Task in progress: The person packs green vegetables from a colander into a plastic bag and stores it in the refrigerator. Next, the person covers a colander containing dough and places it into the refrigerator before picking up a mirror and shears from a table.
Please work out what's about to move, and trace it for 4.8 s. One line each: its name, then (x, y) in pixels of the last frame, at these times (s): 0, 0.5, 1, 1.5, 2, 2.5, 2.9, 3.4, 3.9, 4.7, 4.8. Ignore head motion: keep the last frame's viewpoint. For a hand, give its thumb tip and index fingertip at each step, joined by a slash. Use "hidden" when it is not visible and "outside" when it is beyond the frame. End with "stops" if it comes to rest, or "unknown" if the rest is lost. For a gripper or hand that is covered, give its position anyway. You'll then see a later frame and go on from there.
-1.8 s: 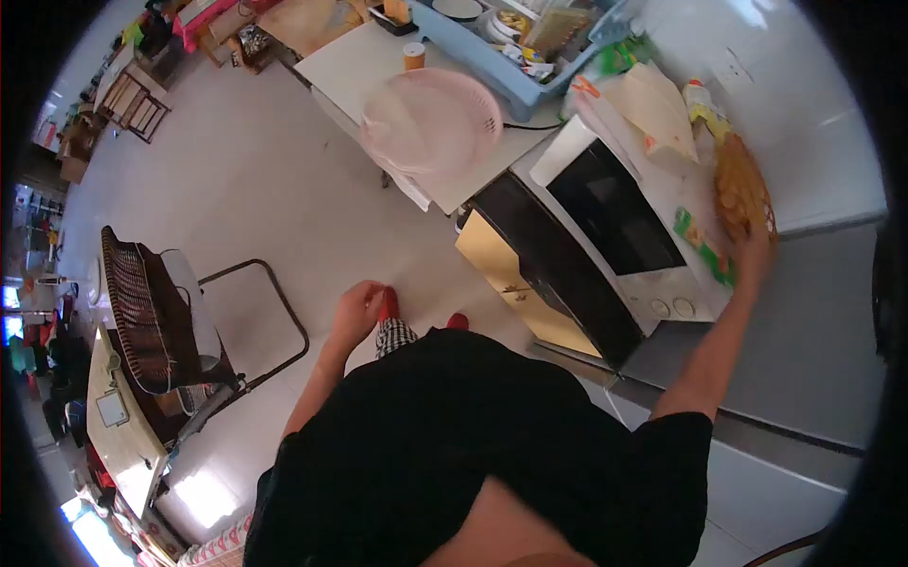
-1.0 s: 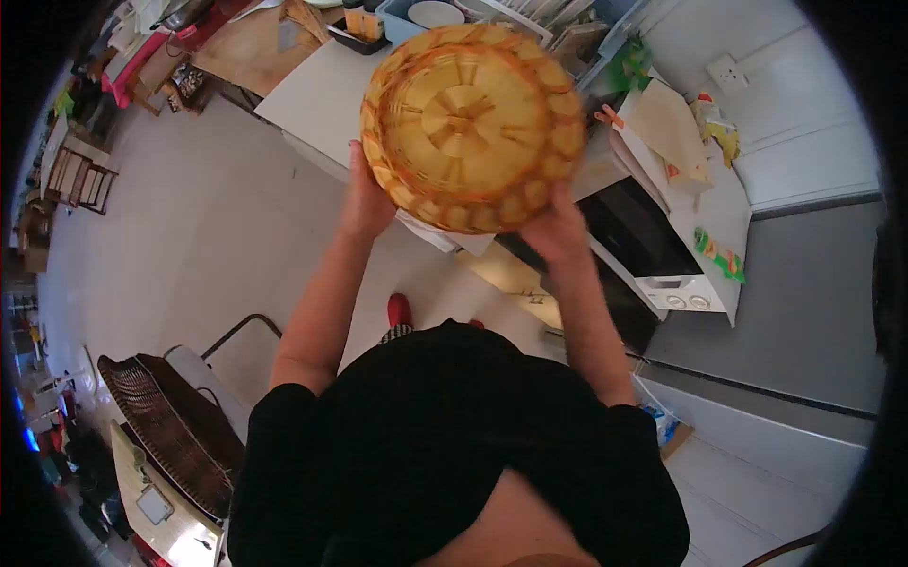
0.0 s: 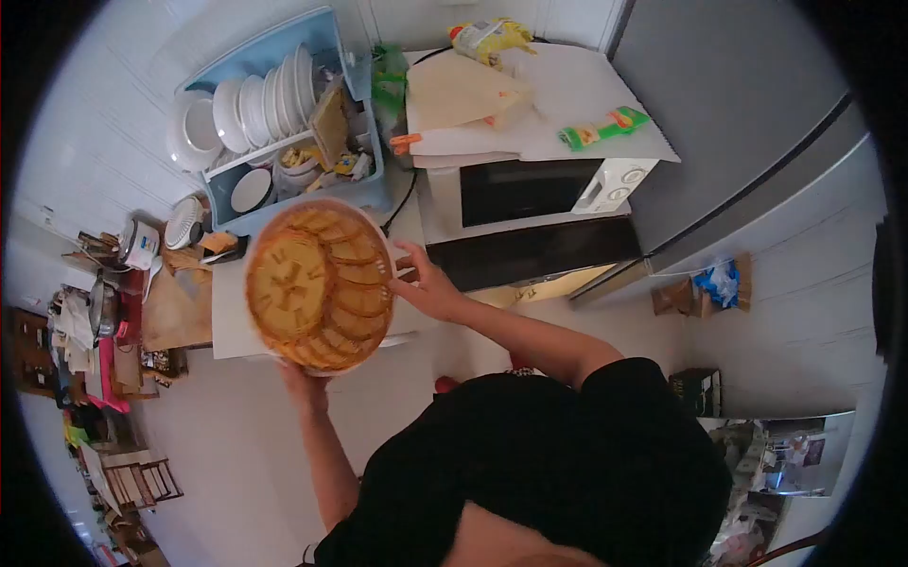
woven wicker basket: (319, 286) (503, 78) (615, 35) (563, 43) stops
pink plastic colander: (329, 283) (507, 108) (612, 69) (560, 79) (545, 81) (545, 81) (545, 81) hidden hidden hidden hidden
left hand: (285, 348)/(292, 336) (383, 192)/(363, 170) (370, 347)/(364, 338) (371, 362)/(372, 348) (403, 403)/(412, 402) (314, 475)/(331, 477) (265, 471)/(277, 475) (287, 506)/(289, 510) (279, 517)/(284, 519) (255, 561)/(259, 559) (263, 566)/(266, 564)
right hand: (392, 286)/(399, 240) (638, 115)/(584, 91) (660, 75)/(639, 72) (600, 77)/(590, 77) (473, 258)/(480, 268) (333, 383)/(346, 390) (280, 416)/(288, 414) (196, 408)/(200, 406) (189, 438)/(189, 432) (171, 501)/(170, 499) (179, 524)/(179, 522)

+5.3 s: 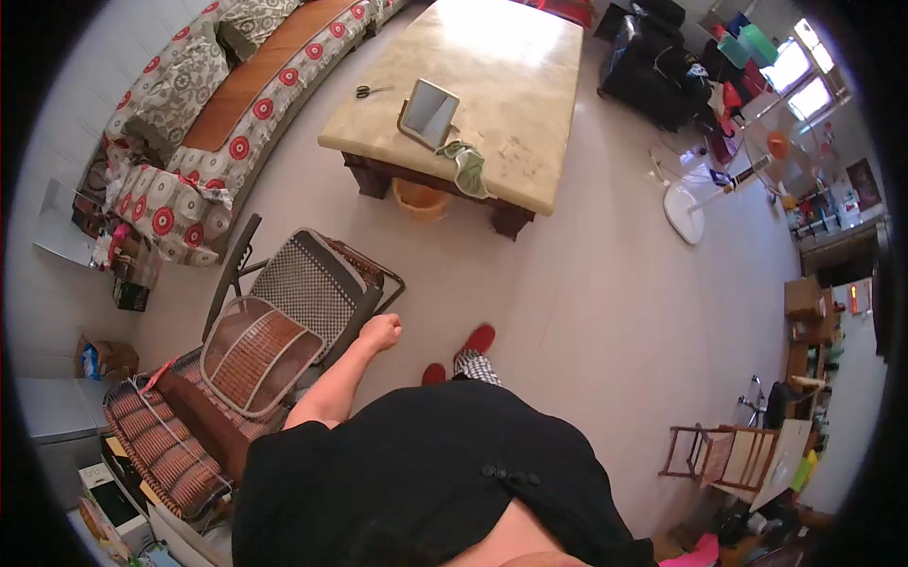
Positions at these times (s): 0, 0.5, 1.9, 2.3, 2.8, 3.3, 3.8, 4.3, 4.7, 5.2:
pale green folding mirror: (428, 113) (428, 113) (445, 82) (569, 176) (682, 233) (758, 303) (769, 337) (788, 319) (800, 291) (809, 267)
black-handled shears: (369, 91) (369, 91) (378, 114) (506, 134) (672, 183) (773, 262) (795, 307) (804, 286) (811, 262) (815, 247)
left hand: (398, 329)/(397, 326) (392, 248)/(388, 243) (376, 116)/(376, 117) (521, 116)/(528, 136) (685, 186)/(684, 200) (777, 270)/(772, 281) (798, 316)/(791, 322) (807, 292)/(803, 296) (813, 268)/(811, 271) (817, 247)/(815, 248)
right hand: (555, 436)/(555, 440) (587, 279)/(589, 286) (468, 70)/(470, 68) (618, 174)/(622, 169) (710, 271)/(718, 263) (772, 325)/(773, 347) (785, 364)/(778, 365) (804, 339)/(799, 339) (813, 303)/(808, 309) (819, 281)/(817, 282)

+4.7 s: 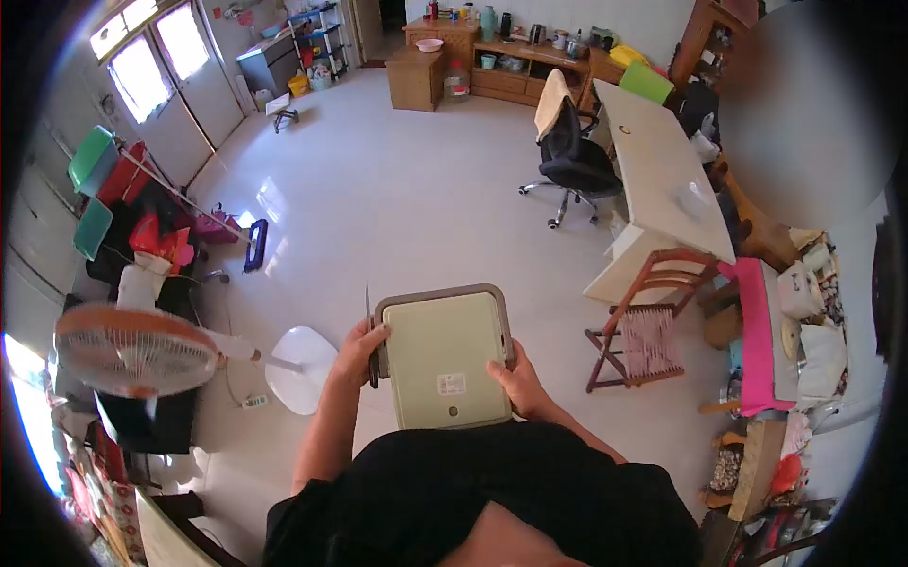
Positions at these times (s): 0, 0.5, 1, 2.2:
pale green folding mirror: (445, 357) (381, 185) (359, 96) (342, 37)
black-handled shears: (372, 346) (331, 208) (327, 112) (326, 41)
left hand: (385, 324)/(395, 321) (334, 186)/(337, 187) (333, 102)/(335, 104) (331, 37)/(329, 40)
right hand: (490, 362)/(495, 340) (413, 185)/(414, 177) (382, 91)/(383, 91) (353, 35)/(353, 38)

